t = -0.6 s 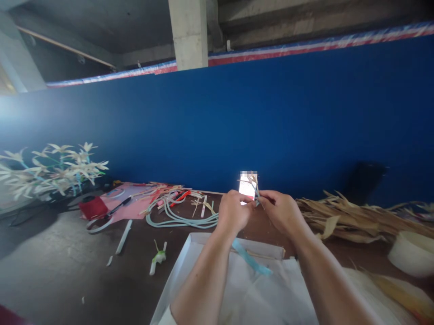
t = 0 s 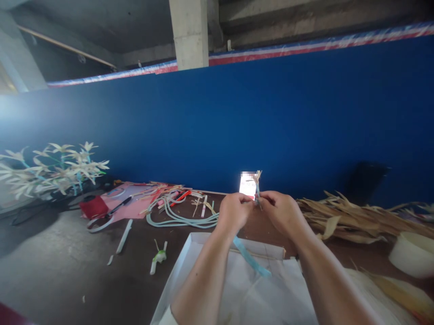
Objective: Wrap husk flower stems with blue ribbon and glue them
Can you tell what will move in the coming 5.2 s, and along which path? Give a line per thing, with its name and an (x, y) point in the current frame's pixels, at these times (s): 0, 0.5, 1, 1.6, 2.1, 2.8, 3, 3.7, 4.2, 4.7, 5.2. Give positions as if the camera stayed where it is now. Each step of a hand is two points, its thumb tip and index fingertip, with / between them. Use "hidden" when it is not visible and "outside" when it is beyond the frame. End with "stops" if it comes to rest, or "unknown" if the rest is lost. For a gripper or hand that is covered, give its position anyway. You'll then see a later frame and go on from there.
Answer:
husk flower sprig on a stem: (258, 188) (259, 188) (260, 188) (263, 188) (260, 188) (263, 188) (265, 188) (265, 186) (266, 187) (268, 187) (260, 185)
light blue ribbon strip: (244, 252) (244, 251) (241, 247) (243, 251) (256, 245) stops
left hand: (255, 201)/(255, 204) (257, 200)/(257, 201) (256, 201)/(256, 203) (257, 204)/(256, 203) (259, 202)/(257, 205) (262, 202)/(259, 202) (263, 204)/(261, 205) (263, 204)/(261, 200) (264, 205)/(263, 201) (268, 206)/(266, 204) (262, 200)/(259, 200)
right hand: (261, 197)/(256, 197) (261, 197)/(258, 197) (259, 197)/(258, 199) (259, 198)/(259, 200) (257, 197)/(258, 200) (261, 199)/(261, 201) (261, 200)/(263, 202) (261, 200)/(264, 203) (262, 198)/(266, 202) (263, 196)/(269, 202) (268, 188)/(258, 195)

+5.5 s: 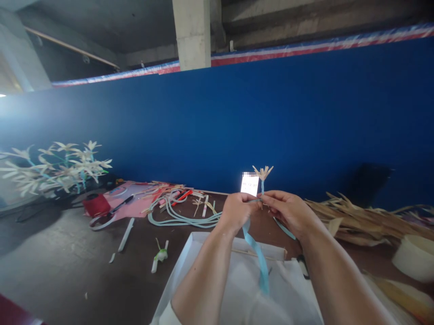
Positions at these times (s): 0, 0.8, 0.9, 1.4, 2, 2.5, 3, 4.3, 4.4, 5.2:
light blue ribbon strip: (254, 244) (253, 247) (253, 247) (257, 249) (246, 255) (250, 254) (251, 254) (254, 245) (255, 251) (256, 252)

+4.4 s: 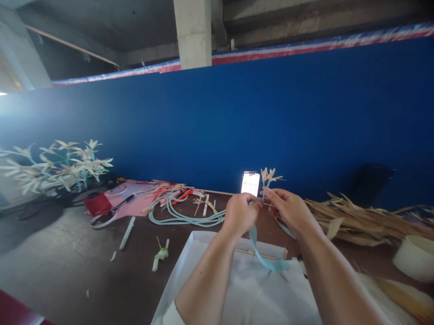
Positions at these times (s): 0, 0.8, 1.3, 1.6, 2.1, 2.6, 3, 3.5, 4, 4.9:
left hand: (261, 202)/(261, 202) (260, 202)/(261, 204) (259, 203)/(259, 210) (258, 202)/(258, 204) (261, 200)/(259, 202) (258, 193)/(258, 204) (261, 214)/(256, 194) (259, 203)/(262, 202) (258, 203)/(257, 204) (262, 197)/(260, 202)

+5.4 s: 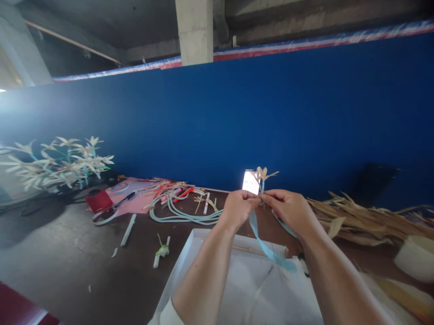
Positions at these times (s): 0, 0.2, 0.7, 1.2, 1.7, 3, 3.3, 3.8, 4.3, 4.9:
left hand: (261, 199)/(259, 200) (260, 201)/(259, 200) (261, 200)/(259, 200) (264, 199)/(262, 199) (267, 203)/(265, 203) (269, 203)/(265, 204) (270, 203)/(267, 203) (270, 203)/(268, 202) (266, 202)/(264, 203) (265, 203)/(266, 202)
right hand: (263, 194)/(260, 194) (262, 196)/(260, 198) (262, 196)/(262, 199) (264, 196)/(265, 199) (265, 196)/(269, 201) (266, 195)/(269, 199) (266, 195)/(270, 199) (265, 192)/(271, 199) (268, 192)/(260, 194) (267, 194)/(263, 196)

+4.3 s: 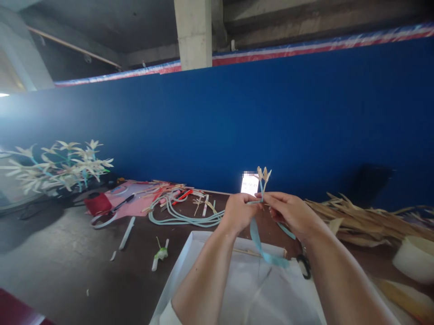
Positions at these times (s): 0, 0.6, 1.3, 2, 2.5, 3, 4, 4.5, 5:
light blue ribbon strip: (259, 246) (265, 247) (259, 246) (259, 245) (255, 247) (254, 248) (252, 246) (248, 247) (245, 247)

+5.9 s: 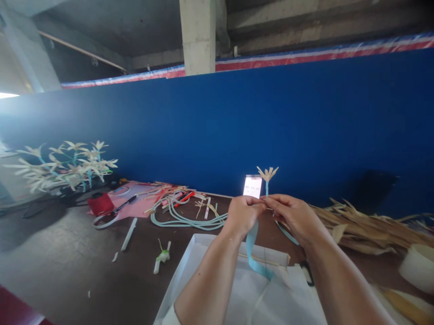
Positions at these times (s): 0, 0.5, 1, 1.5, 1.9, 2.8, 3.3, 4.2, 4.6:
light blue ribbon strip: (249, 248) (250, 252) (252, 249) (255, 251) (253, 251) (254, 247) (253, 250) (255, 256) (253, 251)
right hand: (267, 199)/(262, 198) (267, 199)/(265, 203) (267, 198)/(267, 203) (269, 198)/(269, 203) (268, 198)/(269, 205) (270, 194)/(264, 202) (269, 200)/(265, 202) (271, 199)/(266, 199) (269, 200)/(264, 198)

